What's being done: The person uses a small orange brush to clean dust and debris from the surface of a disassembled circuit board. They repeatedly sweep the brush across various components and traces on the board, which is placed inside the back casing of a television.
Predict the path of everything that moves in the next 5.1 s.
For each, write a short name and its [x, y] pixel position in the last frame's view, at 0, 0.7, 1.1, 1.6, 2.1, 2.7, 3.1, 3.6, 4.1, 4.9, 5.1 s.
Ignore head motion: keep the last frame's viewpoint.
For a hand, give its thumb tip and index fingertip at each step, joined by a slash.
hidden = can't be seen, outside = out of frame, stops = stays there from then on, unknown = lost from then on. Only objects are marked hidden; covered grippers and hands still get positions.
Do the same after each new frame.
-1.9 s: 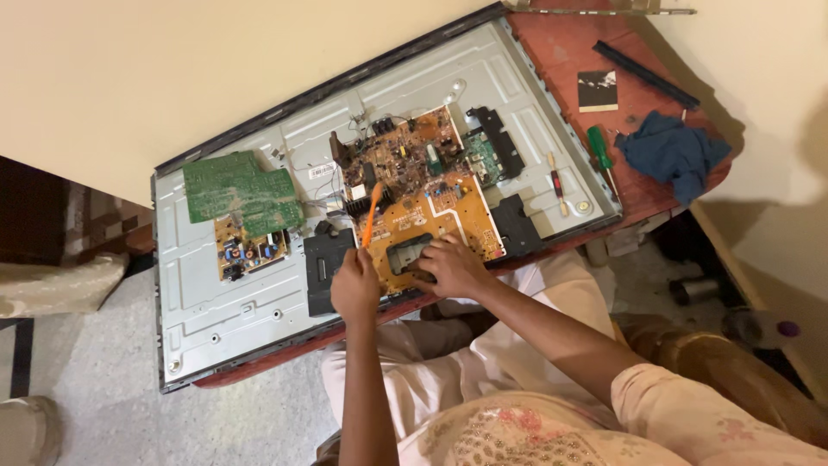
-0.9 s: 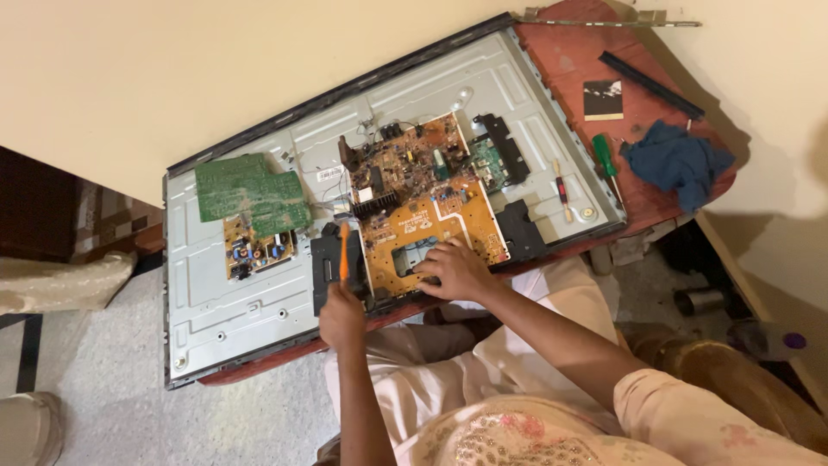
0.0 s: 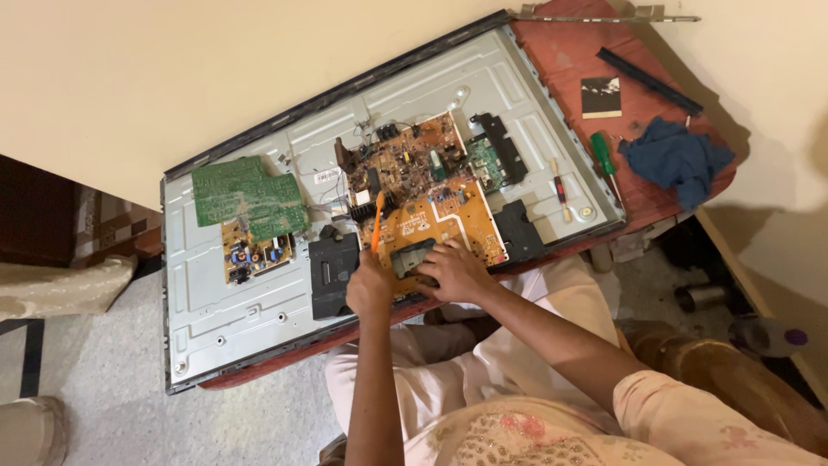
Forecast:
orange toothbrush: [376, 227] [385, 222] [370, 239] [359, 256] [362, 257] [365, 275] [368, 281] [345, 278] [388, 247] [366, 264] [373, 262]
left hand: [375, 255]/[373, 263] [385, 248]/[381, 253] [370, 270]/[368, 278] [353, 278]/[351, 289] [356, 280]/[357, 290] [360, 300]/[359, 310] [368, 300]/[367, 309] [340, 304]/[338, 309] [380, 265]/[375, 271] [361, 285]/[361, 292] [369, 282]/[368, 290]

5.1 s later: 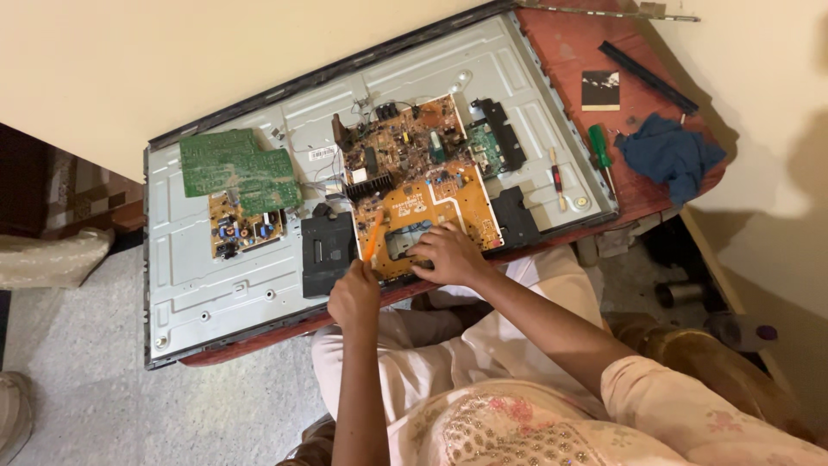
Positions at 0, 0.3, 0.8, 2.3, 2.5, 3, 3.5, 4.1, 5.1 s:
orange toothbrush: [371, 242] [404, 233] [351, 252] [377, 260] [402, 249] [391, 195] [409, 204] [412, 191] [418, 159]
left hand: [367, 262]/[364, 270] [397, 253]/[389, 260] [346, 268]/[343, 274] [376, 271]/[372, 276] [393, 272]/[388, 277] [397, 227]/[407, 227] [414, 233]/[421, 224] [438, 247]/[432, 236] [443, 247]/[434, 240]
right hand: [413, 269]/[415, 253] [411, 270]/[418, 253] [412, 269]/[414, 253] [413, 268]/[415, 253] [414, 268]/[417, 253] [415, 270]/[419, 250] [422, 245]/[422, 230] [437, 222]/[422, 197] [433, 182]/[428, 157]

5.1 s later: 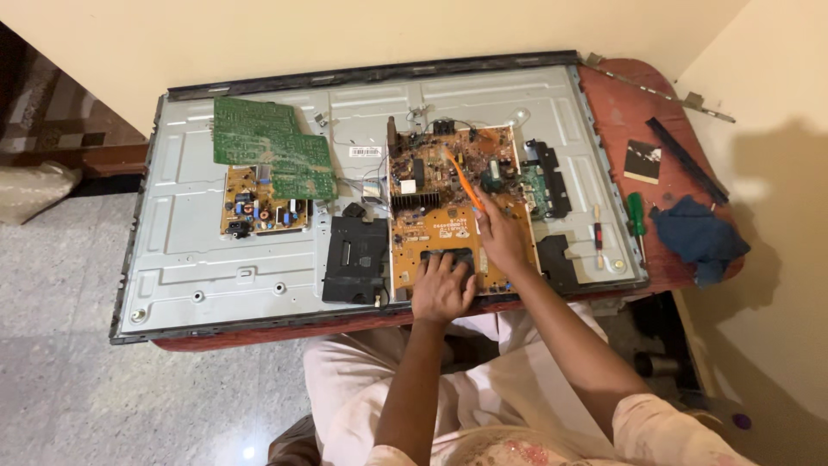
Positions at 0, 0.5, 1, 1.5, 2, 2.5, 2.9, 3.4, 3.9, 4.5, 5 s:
orange toothbrush: [467, 185] [448, 199] [461, 203] [472, 220] [480, 215] [478, 211] [505, 222] [516, 223] [511, 231] [506, 205] [494, 203]
right hand: [477, 211]/[477, 186] [469, 226]/[462, 208] [482, 227]/[472, 209] [496, 250]/[487, 228] [506, 232]/[499, 221] [497, 228]/[496, 217] [527, 240]/[521, 227] [538, 241]/[531, 227] [535, 254]/[528, 239] [527, 227]/[523, 217] [507, 221]/[498, 205]

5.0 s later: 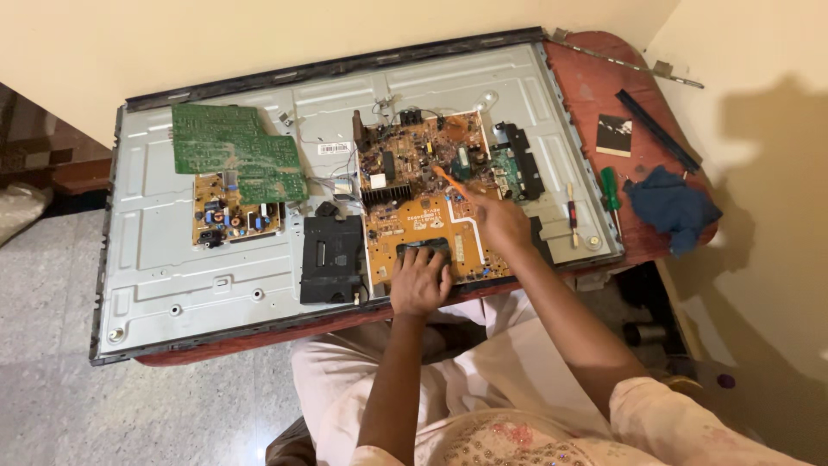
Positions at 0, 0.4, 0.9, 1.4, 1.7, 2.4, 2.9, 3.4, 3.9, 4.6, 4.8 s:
orange toothbrush: [462, 189] [479, 209] [512, 236] [511, 216] [503, 200] [517, 215] [463, 191] [475, 208] [460, 195] [477, 218] [480, 227]
right hand: [476, 207]/[466, 191] [498, 231]/[486, 212] [534, 259]/[523, 236] [529, 240]/[521, 220] [522, 217]/[512, 200] [535, 237]/[527, 219] [476, 207]/[470, 195] [492, 231]/[485, 216] [473, 217]/[469, 200] [491, 242]/[483, 224] [495, 256]/[489, 237]

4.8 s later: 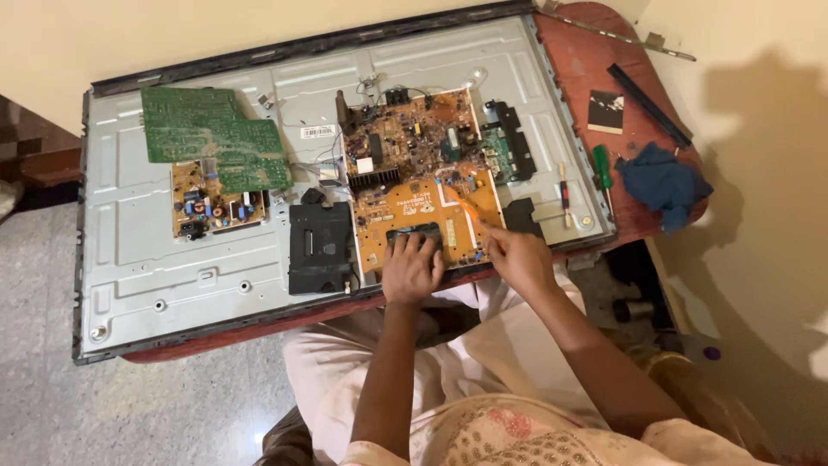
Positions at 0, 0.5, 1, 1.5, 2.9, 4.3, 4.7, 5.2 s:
orange toothbrush: [471, 211] [459, 195] [457, 199] [467, 205] [517, 209] [496, 205] [466, 162] [469, 161]
right hand: [487, 241]/[481, 221] [473, 219]/[465, 201] [470, 221]/[464, 203] [485, 228]/[476, 210] [532, 230]/[529, 212] [510, 225]/[505, 207] [481, 187]/[473, 165] [484, 186]/[479, 163]

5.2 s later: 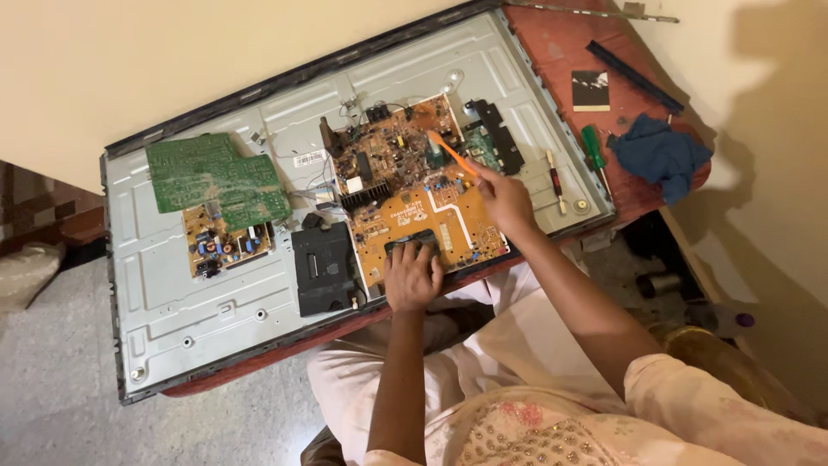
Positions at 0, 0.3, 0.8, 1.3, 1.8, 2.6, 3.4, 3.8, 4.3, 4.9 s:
orange toothbrush: [459, 159] [474, 172] [476, 185] [469, 197] [465, 189] [464, 170] [446, 197] [453, 200] [511, 174] [489, 182]
right hand: [477, 181]/[470, 159] [492, 199]/[485, 170] [491, 209]/[481, 190] [482, 218]/[473, 200] [479, 204]/[470, 191] [497, 169]/[479, 167] [461, 208]/[448, 197] [467, 215]/[460, 203] [522, 195]/[519, 175] [509, 192]/[505, 184]

